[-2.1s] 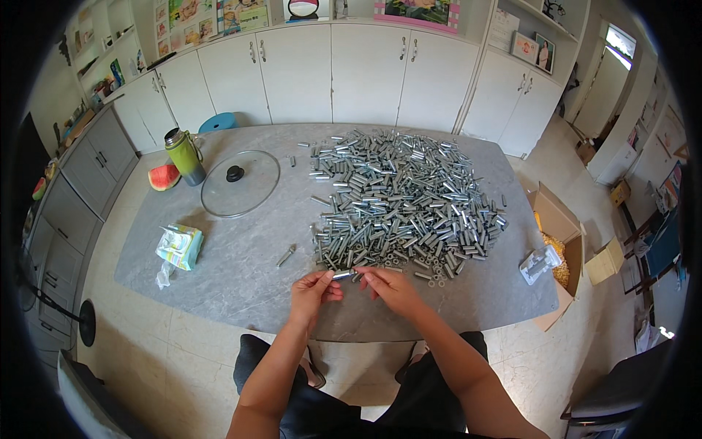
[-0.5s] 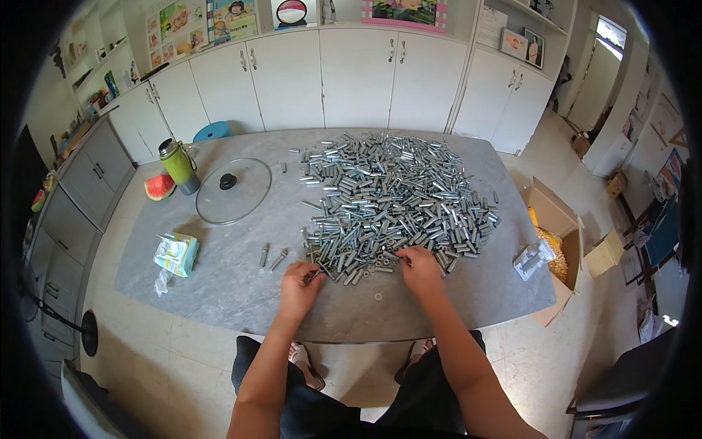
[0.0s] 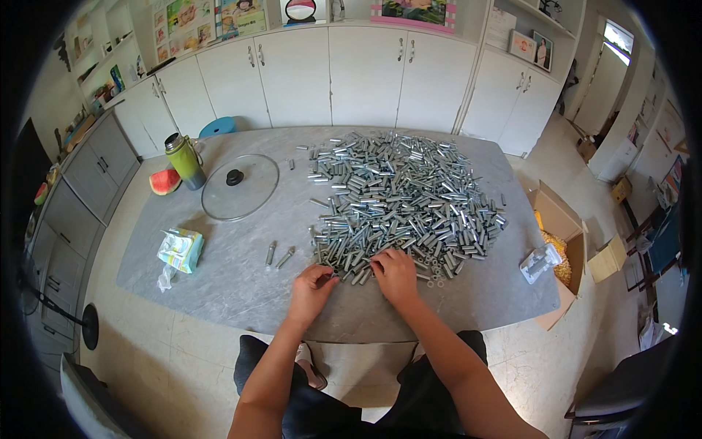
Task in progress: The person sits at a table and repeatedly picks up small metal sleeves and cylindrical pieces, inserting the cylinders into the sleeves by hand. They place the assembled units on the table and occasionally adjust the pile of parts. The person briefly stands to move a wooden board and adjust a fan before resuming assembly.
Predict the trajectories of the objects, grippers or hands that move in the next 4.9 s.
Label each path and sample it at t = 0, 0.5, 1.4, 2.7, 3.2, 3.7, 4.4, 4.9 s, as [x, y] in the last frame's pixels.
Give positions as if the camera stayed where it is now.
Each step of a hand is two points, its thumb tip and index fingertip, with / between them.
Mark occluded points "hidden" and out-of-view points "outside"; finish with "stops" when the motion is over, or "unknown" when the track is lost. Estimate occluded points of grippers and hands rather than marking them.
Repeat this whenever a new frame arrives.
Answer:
metal sleeve: [326, 279] [336, 272] [336, 271] hidden [339, 275] [321, 291] [319, 300] [329, 297]
threaded metal bolt: hidden [381, 261] [350, 275] hidden [348, 283] [334, 294] [329, 302] [339, 298]
small metal washer: hidden hidden hidden hidden [383, 297] hidden hidden [359, 299]
left hand: [335, 280]/[331, 272] [335, 276]/[338, 265] [334, 274]/[336, 265] [359, 291]/[361, 280] [343, 279]/[337, 264] [320, 289]/[312, 287] [319, 299]/[310, 298] [325, 295]/[317, 296]
right hand: [374, 265]/[376, 259] [380, 254]/[379, 247] [359, 279]/[358, 272] [363, 276]/[354, 258] [387, 301]/[392, 294] [382, 299]/[388, 293] [378, 299]/[384, 293] [362, 301]/[365, 298]

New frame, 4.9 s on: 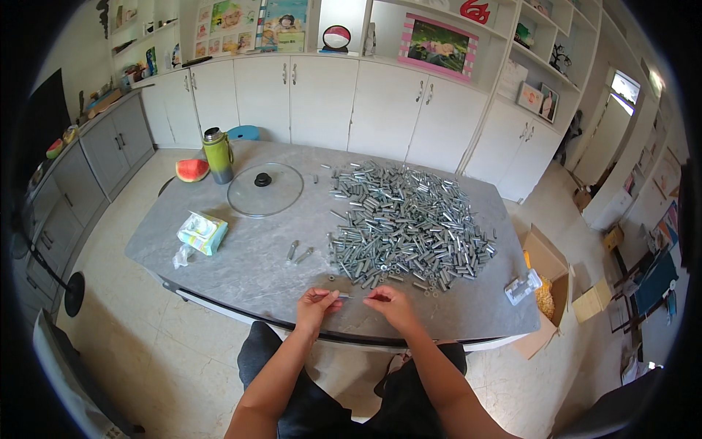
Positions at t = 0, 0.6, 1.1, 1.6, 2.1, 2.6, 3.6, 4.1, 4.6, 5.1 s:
metal sleeve: [338, 294] [348, 297] [356, 297] [350, 291] stops
threaded metal bolt: [347, 296] [355, 296] [361, 294] [356, 288] stops
left hand: [335, 292]/[327, 292] [338, 293]/[336, 296] [344, 297]/[345, 300] [340, 296]/[342, 293] stops
right hand: [366, 301]/[370, 299] [364, 298]/[363, 294] [367, 292]/[363, 286] [400, 279]/[403, 272] [405, 283]/[408, 279] [401, 277]/[402, 273] [387, 280]/[388, 274] [397, 302]/[398, 293] [405, 265]/[407, 258] [380, 281]/[385, 274]

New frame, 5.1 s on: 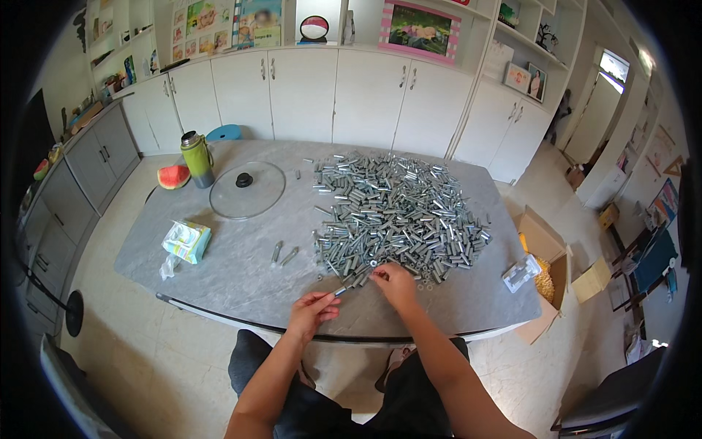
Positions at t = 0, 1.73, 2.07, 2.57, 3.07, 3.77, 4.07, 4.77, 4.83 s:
metal sleeve: [339, 291] [340, 290] [344, 293] [296, 276] [267, 248] stops
threaded metal bolt: hidden hidden hidden hidden hidden hidden [332, 267] [341, 290] [340, 290]
metal sleeve: hidden hidden hidden hidden hidden hidden [363, 268] [357, 286] [352, 289]
left hand: [329, 295]/[331, 294] [328, 293]/[329, 293] [333, 296]/[334, 295] [294, 279]/[289, 278] [263, 260]/[260, 254] [325, 270]/[330, 264] [324, 270]/[326, 264] [334, 294]/[334, 291] [334, 294]/[335, 290]
right hand: [372, 277]/[376, 270] [360, 285]/[354, 282] [355, 292]/[356, 290] [386, 263]/[384, 268] [372, 281]/[368, 276] [362, 275]/[360, 269] [361, 272]/[361, 266] [360, 289]/[356, 283] [358, 292]/[354, 285]

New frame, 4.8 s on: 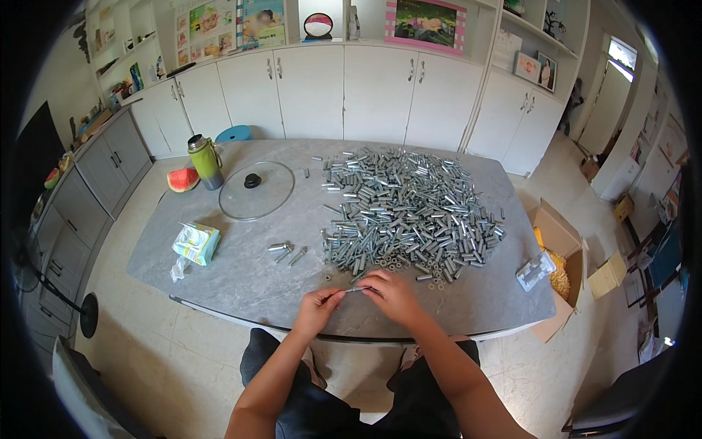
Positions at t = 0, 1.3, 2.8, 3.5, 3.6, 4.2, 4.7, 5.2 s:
threaded metal bolt: [349, 290] [357, 284] stops
metal sleeve: [361, 289] [347, 286] [354, 290] [349, 287] stops
right hand: [366, 292]/[362, 285] [389, 278]/[391, 273] [378, 281]/[377, 275] [384, 277]/[385, 272] [377, 279]/[377, 276] [384, 272]/[384, 267] [390, 271]/[397, 267] [372, 283]/[372, 275]

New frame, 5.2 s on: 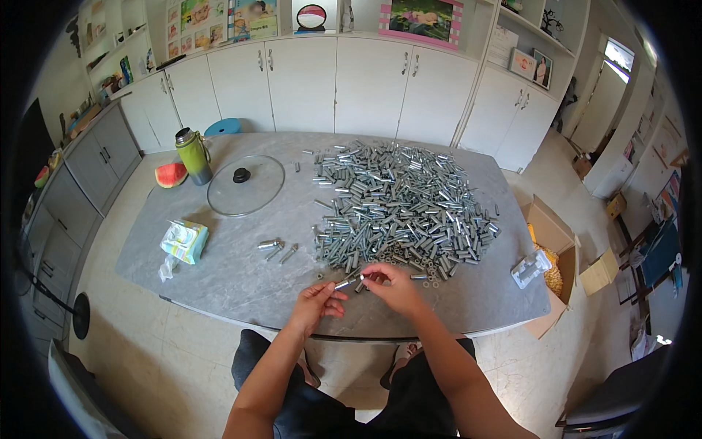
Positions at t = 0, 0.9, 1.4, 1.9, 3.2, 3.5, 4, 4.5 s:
metal sleeve: [342, 284] [345, 291] [337, 283] [325, 271] [277, 252] stops
small metal nut: [362, 277] [357, 291] [349, 279] [334, 266] hidden hidden hidden hidden
threaded metal bolt: hidden hidden hidden hidden hidden hidden [372, 258] [353, 275]
left hand: [331, 284]/[341, 288] [333, 286]/[339, 299] [324, 280]/[333, 292] [312, 274]/[319, 279] [341, 288]/[338, 278] [352, 287]/[350, 278] [346, 285]/[344, 279] [356, 290]/[352, 267]
right hand: [366, 281]/[366, 273] [361, 289]/[363, 289] [367, 294]/[354, 277] [373, 286]/[365, 277] [373, 279]/[371, 270] [378, 278]/[374, 270] [370, 266]/[375, 251] [360, 278]/[356, 270]

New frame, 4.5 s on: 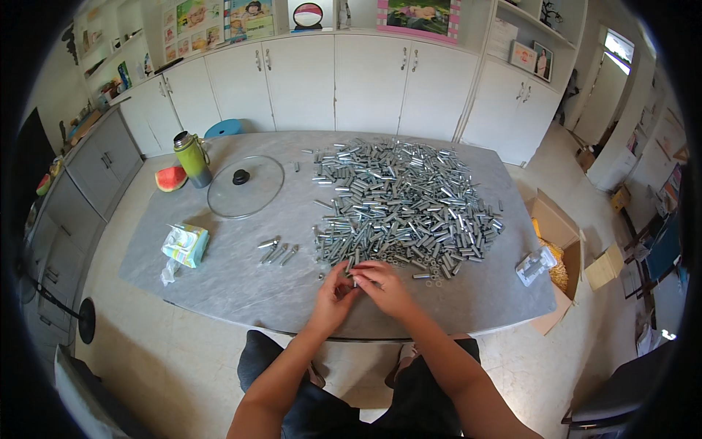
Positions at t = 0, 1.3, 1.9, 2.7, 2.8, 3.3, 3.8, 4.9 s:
threaded metal bolt: [353, 275] [340, 281] [349, 284] [358, 271] [355, 269] [356, 273] [359, 276] [352, 271]
left hand: [357, 290]/[352, 268] [338, 281]/[337, 259] [340, 279]/[334, 267] [336, 276]/[338, 275] [333, 275]/[335, 273] [333, 277]/[335, 276] [338, 279]/[341, 277] [329, 276]/[332, 276]
right hand: [360, 279]/[356, 270] [384, 283]/[389, 275] [365, 286]/[371, 278] [384, 264]/[383, 256] [392, 264]/[392, 258] [377, 276]/[379, 272] [368, 275]/[367, 270] [377, 266]/[382, 260]

